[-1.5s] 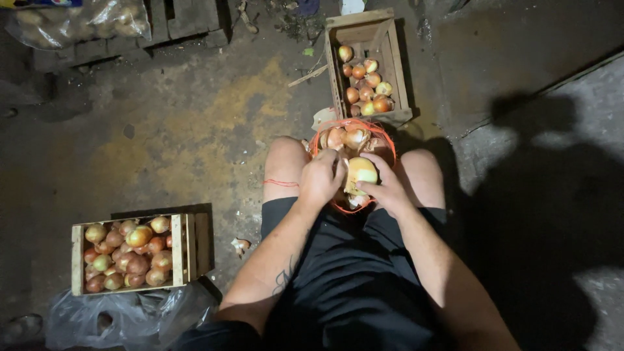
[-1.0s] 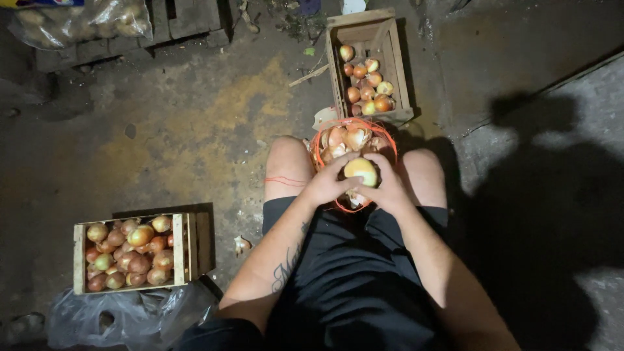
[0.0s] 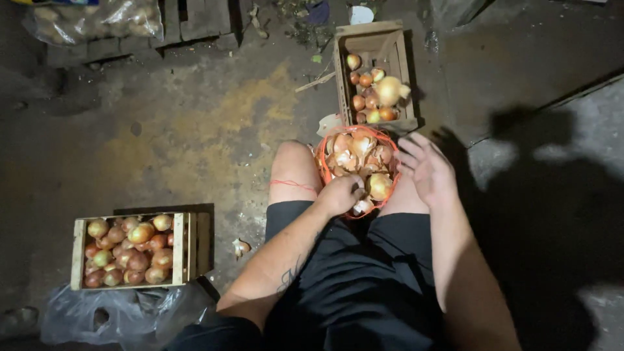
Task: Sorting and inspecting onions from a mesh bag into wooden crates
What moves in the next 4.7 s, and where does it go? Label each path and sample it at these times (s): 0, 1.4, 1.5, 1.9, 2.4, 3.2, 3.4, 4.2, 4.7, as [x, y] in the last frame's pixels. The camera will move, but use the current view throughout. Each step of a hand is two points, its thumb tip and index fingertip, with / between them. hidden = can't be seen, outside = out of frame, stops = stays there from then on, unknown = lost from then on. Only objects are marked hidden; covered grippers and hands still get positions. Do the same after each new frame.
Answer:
yellow and copper onion: [379, 186] [372, 174] [368, 174] [374, 182] [376, 170] [384, 167] [380, 169] [376, 166] [396, 94]
left hand: [364, 190]/[363, 188] [377, 193]/[372, 152] [377, 188]/[367, 158] [367, 170]/[367, 160] [376, 187]/[379, 168] [366, 178]/[362, 167] [360, 171]/[359, 167] [373, 175]/[370, 177] [355, 178]/[354, 175]
right hand: [428, 144]/[413, 134] [388, 157]/[380, 171] [384, 161]/[375, 182] [380, 161]/[370, 164] [386, 156]/[378, 149] [383, 163]/[388, 149] [379, 168]/[387, 152] [386, 157]/[382, 152] [424, 126]/[411, 117]

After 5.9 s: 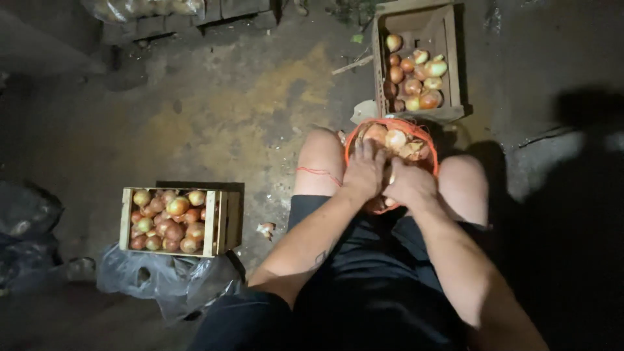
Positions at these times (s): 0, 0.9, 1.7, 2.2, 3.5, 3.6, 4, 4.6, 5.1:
orange onion: hidden [391, 184] [399, 184] [396, 174] [385, 188] [382, 184] [424, 175] [434, 49] [434, 49]
left hand: [381, 170]/[382, 150] [390, 155]/[391, 161] [396, 159]/[399, 166] [384, 153]/[393, 158] [393, 181]/[390, 163] [385, 166]/[383, 158] [366, 146]/[371, 143] [387, 189]/[391, 174] [392, 195]/[396, 163]
right hand: [386, 190]/[393, 169] [395, 168]/[403, 157] [390, 177]/[396, 152] [420, 160]/[414, 147] [416, 159]/[414, 180] [416, 158]/[419, 155] [438, 152]/[421, 153] [403, 160]/[402, 153] [391, 168]/[399, 149]

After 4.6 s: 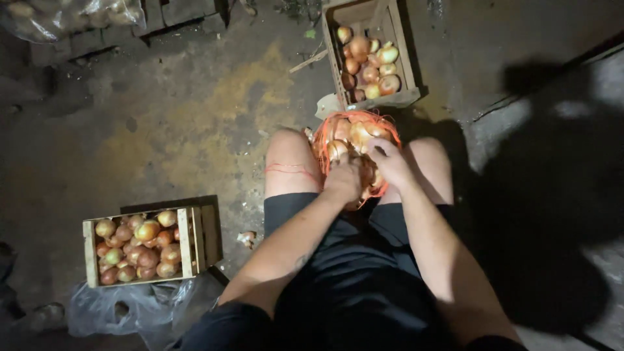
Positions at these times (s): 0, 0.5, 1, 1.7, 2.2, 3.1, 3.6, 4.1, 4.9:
large copper onion: hidden [364, 163] [358, 172] [356, 158] [343, 154] [364, 167] [366, 161] [374, 155] [372, 158]
left hand: [357, 180]/[360, 165] [363, 185]/[362, 153] [378, 154]/[368, 153] [366, 166]/[357, 141] [331, 138]/[351, 145] [360, 155]/[362, 146] [355, 153]/[351, 155] [351, 163]/[342, 147] [363, 154]/[360, 148]
right hand: [368, 149]/[367, 142] [357, 159]/[363, 139] [362, 145]/[370, 151] [373, 143]/[372, 157] [363, 159]/[357, 148] [355, 185]/[365, 145] [358, 185]/[369, 141] [358, 180]/[379, 136] [361, 180]/[374, 142]

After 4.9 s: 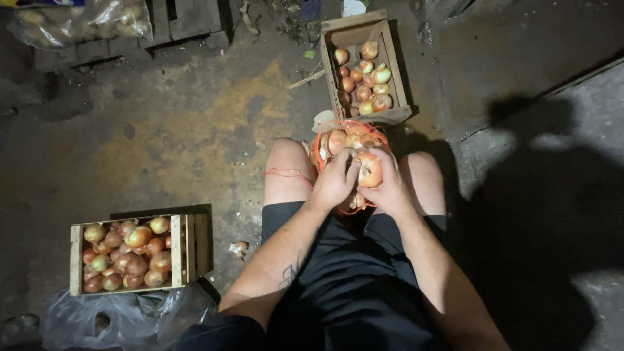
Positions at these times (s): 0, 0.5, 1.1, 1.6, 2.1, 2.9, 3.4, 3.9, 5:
large copper onion: [368, 170] [370, 170] [365, 181] [398, 92] [361, 71] stops
left hand: [360, 162]/[358, 157] [345, 152]/[346, 154] [362, 158]/[356, 167] [357, 175]/[355, 175] [345, 160]/[341, 133] [346, 153]/[346, 158] [357, 165]/[353, 160] [362, 186]/[349, 161] [355, 187]/[347, 157]
right hand: [358, 187]/[371, 151] [358, 188]/[377, 149] [361, 174]/[364, 157] [428, 117]/[421, 108] [366, 166]/[366, 155] [351, 172]/[372, 146] [363, 158]/[364, 155] [375, 164]/[371, 154] [368, 162]/[370, 164]

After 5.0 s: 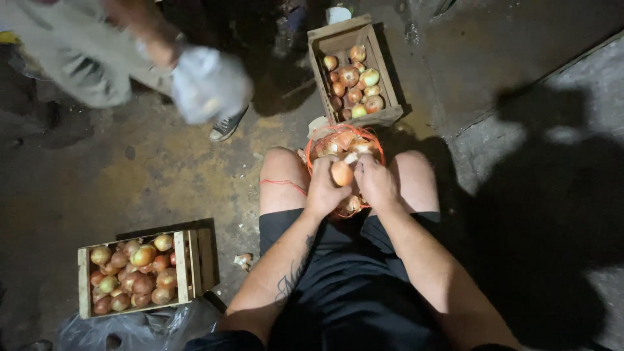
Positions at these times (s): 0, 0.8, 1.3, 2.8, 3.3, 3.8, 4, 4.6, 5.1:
orange onion with pale stem: [341, 174] [360, 176] [361, 169] [362, 169] [363, 166] [362, 169] [356, 171] [358, 177] [359, 176]
left hand: [348, 190]/[338, 161] [350, 168]/[350, 164] [344, 164]/[344, 162] [330, 165]/[325, 167] [344, 169]/[344, 164] [343, 162]/[346, 153] [353, 176]/[346, 156] [358, 181]/[361, 172] [356, 177]/[353, 175]
right hand: [359, 164]/[362, 166] [348, 181]/[365, 157] [352, 172]/[365, 150] [364, 176]/[371, 150] [368, 169]/[374, 154] [355, 179]/[362, 151] [347, 192]/[368, 153] [354, 193]/[357, 156] [354, 193]/[356, 156]

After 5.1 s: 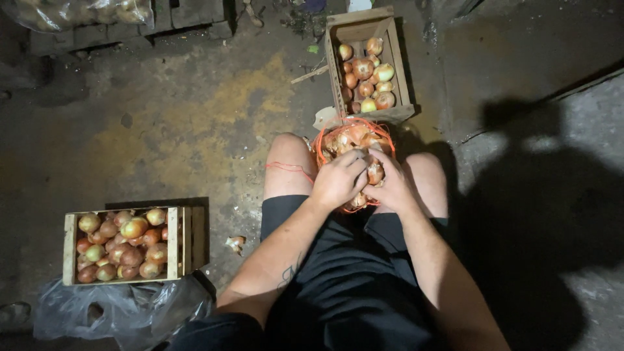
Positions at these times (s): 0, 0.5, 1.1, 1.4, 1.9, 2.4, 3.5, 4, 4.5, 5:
left hand: [369, 171]/[366, 169] [335, 146]/[333, 146] [360, 163]/[365, 145] [369, 181]/[366, 160] [356, 173]/[357, 170] [357, 168]/[356, 170] [369, 186]/[357, 172] [359, 170]/[360, 170] [356, 189]/[360, 188] [371, 177]/[372, 154]
right hand: [362, 187]/[369, 150] [359, 192]/[365, 152] [372, 178]/[380, 147] [370, 184]/[373, 150] [370, 187]/[369, 154] [381, 170]/[377, 153] [372, 173]/[372, 155] [370, 165]/[373, 152] [382, 153]/[386, 145] [365, 170]/[373, 153]

